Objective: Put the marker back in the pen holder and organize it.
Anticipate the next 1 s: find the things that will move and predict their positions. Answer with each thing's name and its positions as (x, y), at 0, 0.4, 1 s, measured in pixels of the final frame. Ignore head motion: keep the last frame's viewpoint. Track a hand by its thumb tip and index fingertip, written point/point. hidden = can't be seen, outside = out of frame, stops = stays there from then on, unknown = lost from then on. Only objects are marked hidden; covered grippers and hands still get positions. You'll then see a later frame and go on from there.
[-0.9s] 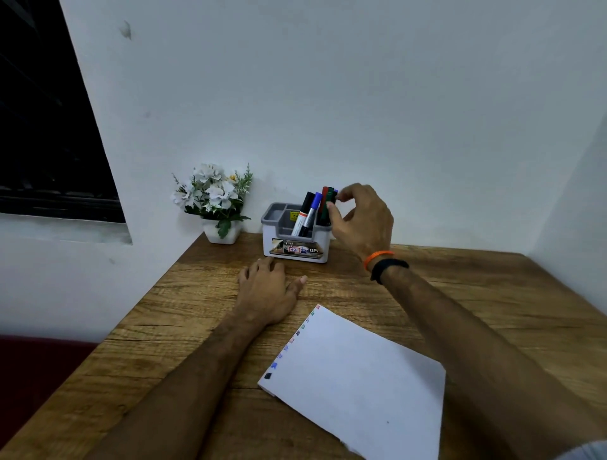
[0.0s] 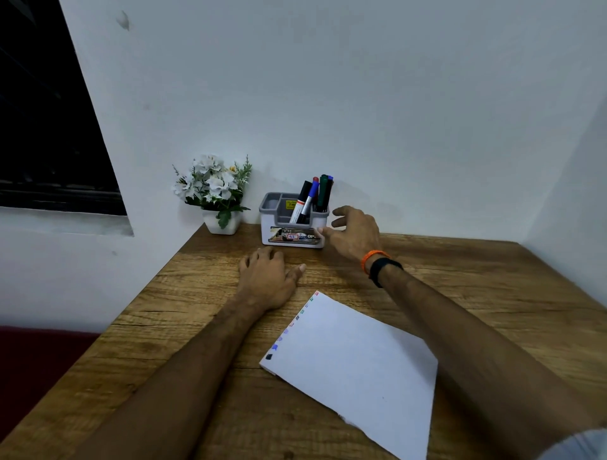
white sheet of paper with colored marks: (356, 368) (356, 368) (350, 313)
left hand: (302, 263)/(282, 254) (282, 273)/(271, 276) (273, 283)/(267, 281)
right hand: (318, 225)/(336, 210) (337, 291)/(328, 286) (350, 298)/(357, 298)

